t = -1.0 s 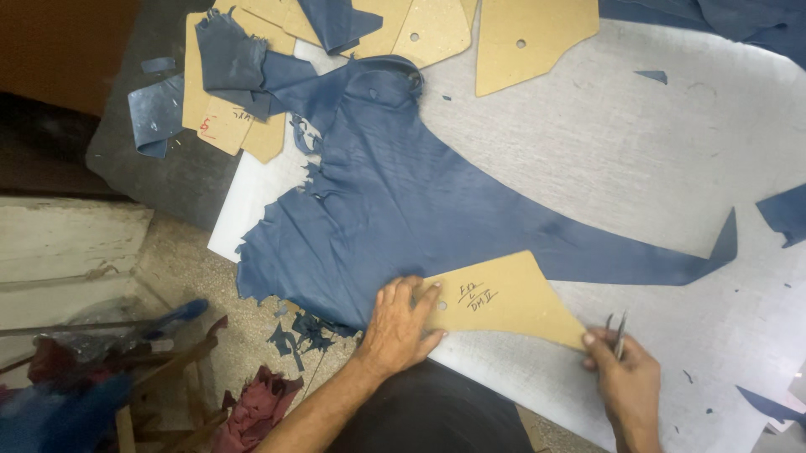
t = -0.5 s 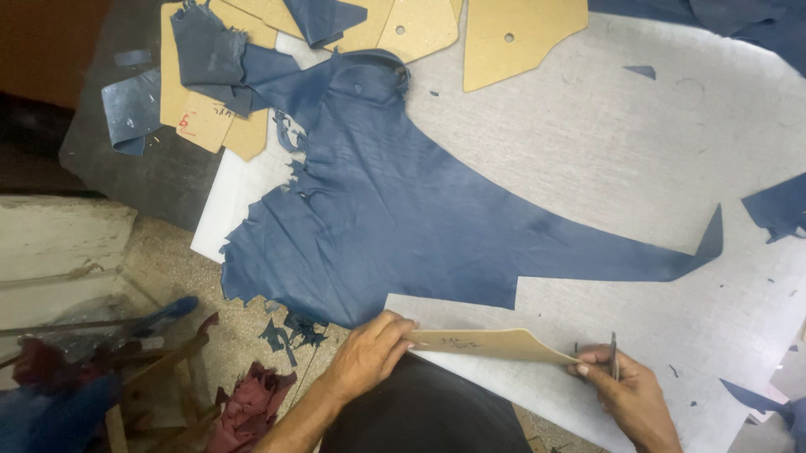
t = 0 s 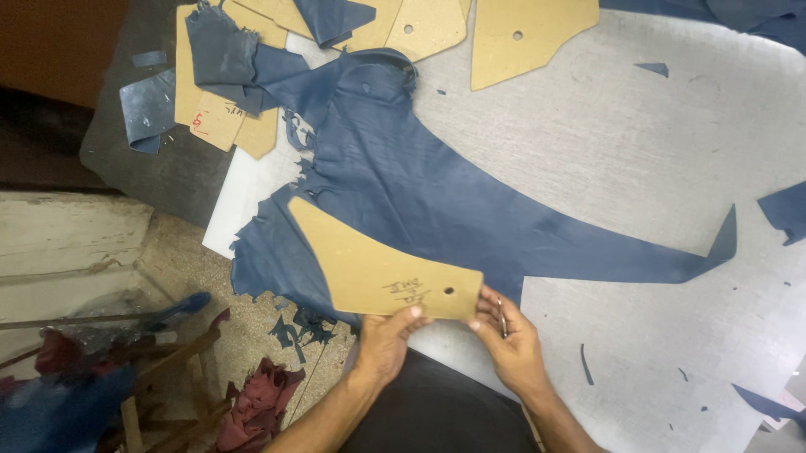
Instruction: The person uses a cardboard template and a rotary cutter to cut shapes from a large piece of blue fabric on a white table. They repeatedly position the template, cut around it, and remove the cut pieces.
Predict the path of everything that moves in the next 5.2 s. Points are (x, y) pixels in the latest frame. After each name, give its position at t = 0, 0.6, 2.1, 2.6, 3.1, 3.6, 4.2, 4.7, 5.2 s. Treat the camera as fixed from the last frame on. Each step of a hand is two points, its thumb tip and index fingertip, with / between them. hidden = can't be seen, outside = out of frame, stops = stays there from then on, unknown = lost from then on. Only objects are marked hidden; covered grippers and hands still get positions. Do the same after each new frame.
tan cardboard template with hole and handwriting: (384, 274) (567, 209) (469, 240) (472, 243) (481, 245) (509, 245) (484, 249) (488, 244) (504, 253)
slim metal cutting knife: (502, 320) hidden (543, 271) (547, 279) (583, 263) (416, 199) (592, 233) (570, 257) (453, 274)
left hand: (418, 307)/(417, 291) (367, 277)/(368, 262) (439, 272)/(423, 229) (441, 278)/(426, 234) (454, 281)/(436, 236) (473, 285)/(445, 229) (463, 281)/(459, 227) (453, 261)/(517, 225) (489, 233)/(476, 213)
right hand: (482, 315)/(483, 290) (636, 250)/(636, 240) (555, 269)/(550, 255) (556, 275)/(553, 259) (576, 273)/(588, 250) (442, 212)/(423, 190) (613, 254)/(602, 231) (574, 295)/(578, 270) (451, 294)/(461, 276)

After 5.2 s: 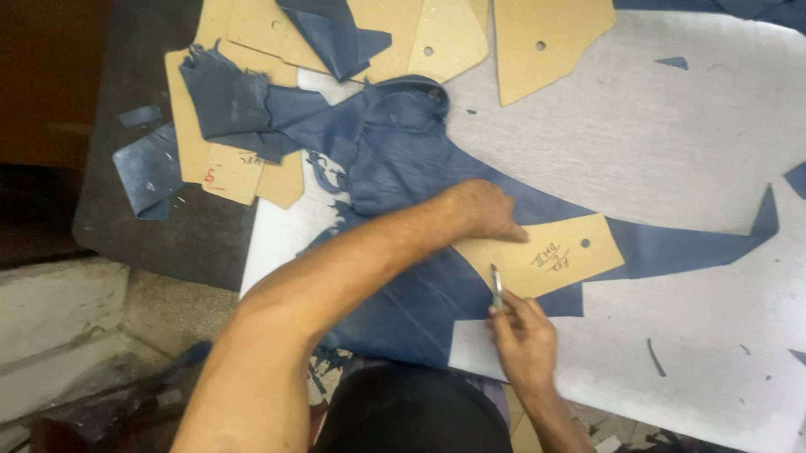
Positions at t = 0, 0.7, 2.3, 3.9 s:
tan cardboard template with hole and handwriting: (535, 255) (544, 264) (521, 259) (461, 173)
slim metal cutting knife: (496, 287) (441, 275) (641, 254) (622, 377)
long pointed blue fabric offcut: hidden hidden (628, 248) (613, 255)
left hand: (519, 239)/(498, 219) (524, 247)/(516, 238) (483, 272)/(535, 246) unknown
right hand: (499, 308)/(504, 288) (435, 274)/(440, 265) (672, 274)/(642, 250) (625, 380)/(629, 376)

